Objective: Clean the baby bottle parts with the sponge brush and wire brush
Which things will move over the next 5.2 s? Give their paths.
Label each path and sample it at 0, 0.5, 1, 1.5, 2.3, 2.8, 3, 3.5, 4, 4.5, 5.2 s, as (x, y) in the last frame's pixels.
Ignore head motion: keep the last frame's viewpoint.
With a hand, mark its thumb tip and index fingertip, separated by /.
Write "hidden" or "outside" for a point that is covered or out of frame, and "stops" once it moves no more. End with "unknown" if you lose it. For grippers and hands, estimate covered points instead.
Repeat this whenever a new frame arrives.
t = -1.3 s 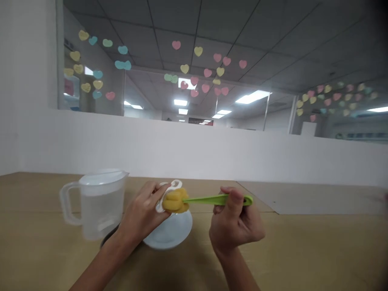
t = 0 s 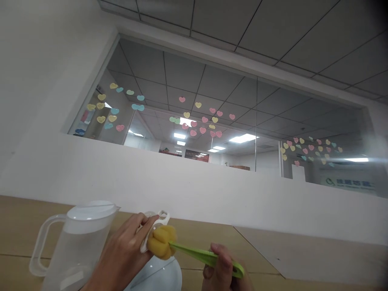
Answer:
yellow sponge brush with green handle: (194, 254) (193, 253) (192, 254) (190, 253) (180, 253) (170, 245) (205, 236) (242, 230) (238, 231) (237, 231) (208, 257)
baby bottle with white handles: (153, 229) (152, 228) (152, 229) (153, 231) (154, 238) (151, 242) (144, 242) (155, 246) (163, 234) (159, 235) (174, 280)
left hand: (149, 236)/(162, 219) (147, 236)/(161, 220) (146, 236)/(161, 221) (152, 240)/(163, 221) (151, 248)/(164, 227) (150, 254)/(160, 235) (143, 251)/(153, 235) (154, 257)/(168, 253) (165, 254)/(177, 250) (159, 252)/(172, 247) (179, 284)/(181, 255)
right hand: (218, 255)/(208, 252) (218, 254)/(209, 251) (215, 256)/(206, 252) (209, 251)/(204, 251) (194, 254)/(188, 253) (180, 241)/(176, 242) (232, 233)/(221, 233) (279, 229)/(263, 234) (268, 226)/(255, 232) (265, 225)/(252, 229) (208, 230)/(211, 245)

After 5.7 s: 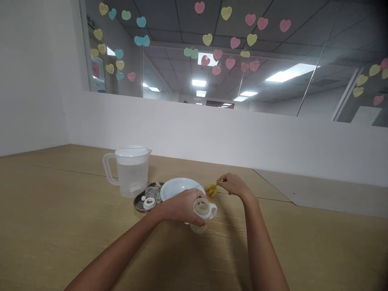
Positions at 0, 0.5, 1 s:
yellow sponge brush with green handle: (216, 187) (214, 193) (208, 202)
baby bottle with white handles: (200, 215) (197, 228) (195, 231)
left hand: (205, 226)/(208, 204) (196, 242)/(208, 222) (195, 245)/(206, 225)
right hand: (220, 183)/(218, 187) (219, 202)/(217, 202) (205, 211)/(207, 213)

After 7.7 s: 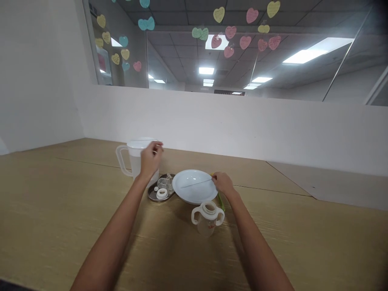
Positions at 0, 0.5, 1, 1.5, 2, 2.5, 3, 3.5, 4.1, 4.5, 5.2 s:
thin wire brush: (198, 183) (201, 175) (207, 162) (208, 157) (208, 156) (209, 155) (214, 156) (216, 157) (216, 155) (218, 155) (222, 161)
clear bottle straw with disc and white weight: hidden hidden hidden hidden (164, 176) (164, 171) (182, 160) (182, 160) (182, 160) (183, 158) (185, 159)
left hand: (160, 149)/(162, 147) (171, 176)/(168, 181) (175, 181)/(169, 185) (174, 178)/(167, 183) (168, 174)/(162, 179) (164, 163)/(167, 163) (181, 160)/(181, 160) (182, 159)/(181, 158) (184, 159)/(184, 159) stops
right hand: (212, 178)/(214, 179) (220, 171)/(217, 172) (225, 161)/(221, 163) (227, 158)/(223, 159) (229, 157)/(224, 159) (231, 156)/(226, 158) (240, 155)/(234, 158) (244, 156)/(238, 160) (245, 155)/(238, 158) (249, 154)/(241, 157) (255, 166)/(247, 174)

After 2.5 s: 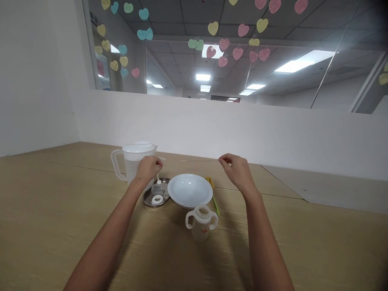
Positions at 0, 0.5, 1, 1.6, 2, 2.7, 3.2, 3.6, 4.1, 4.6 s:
thin wire brush: (202, 160) (206, 160) (207, 162) (207, 160) (209, 160) (212, 166) (212, 171) (220, 154) (217, 154) (214, 157)
clear bottle straw with disc and white weight: (159, 175) (176, 165) (176, 164) (176, 164) (177, 163) (179, 163) (180, 164) (187, 168) stops
left hand: (159, 168)/(162, 168) (175, 165)/(176, 164) (176, 163)/(175, 163) (178, 163)/(178, 164) (179, 163)/(179, 163) (178, 163)/(179, 163) (181, 163)/(181, 164) (192, 169)/(190, 166) (194, 167)/(194, 164) (195, 170)/(195, 166)
right hand: (222, 160)/(218, 162) (229, 159)/(224, 162) (233, 161)/(228, 164) (233, 160)/(228, 162) (237, 159)/(231, 161) (241, 170)/(235, 177) (240, 176)/(237, 188) (247, 148)/(241, 143) (236, 146)/(236, 147) (229, 149)/(228, 149)

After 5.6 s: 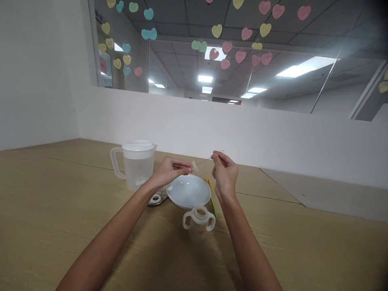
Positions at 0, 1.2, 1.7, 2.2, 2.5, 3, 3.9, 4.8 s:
thin wire brush: (207, 159) (197, 163) (197, 164) (197, 165) (201, 165) (208, 164) (213, 161) (231, 160)
clear bottle straw with disc and white weight: (185, 170) (189, 169) (190, 170) (193, 172) (195, 173) (197, 173) (195, 172) (189, 173)
left hand: (195, 171)/(194, 169) (195, 170)/(192, 168) (195, 171)/(194, 168) (198, 171)/(199, 172) (199, 173)/(200, 176) (202, 174)/(203, 177) (199, 173)/(200, 174) (192, 173)/(190, 175)
right hand: (214, 154)/(214, 153) (199, 162)/(196, 161) (198, 163)/(195, 163) (200, 163)/(195, 161) (205, 161)/(200, 159) (214, 158)/(208, 155) (224, 154)/(219, 152) (256, 149)/(253, 145)

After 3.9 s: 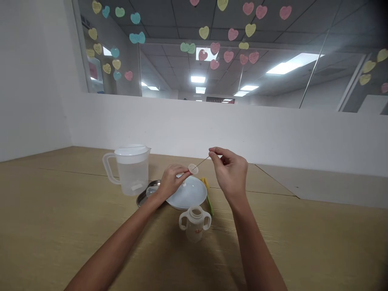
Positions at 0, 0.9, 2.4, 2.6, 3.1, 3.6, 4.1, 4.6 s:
thin wire brush: (202, 161) (218, 159) (209, 160) (207, 160) (205, 159) stops
left hand: (192, 174)/(193, 175) (185, 173)/(184, 176) (190, 173)/(191, 175) stops
right hand: (213, 153)/(208, 151) (240, 146)/(238, 143) (226, 153)/(221, 149) (224, 154)/(219, 149) (223, 153)/(218, 149) stops

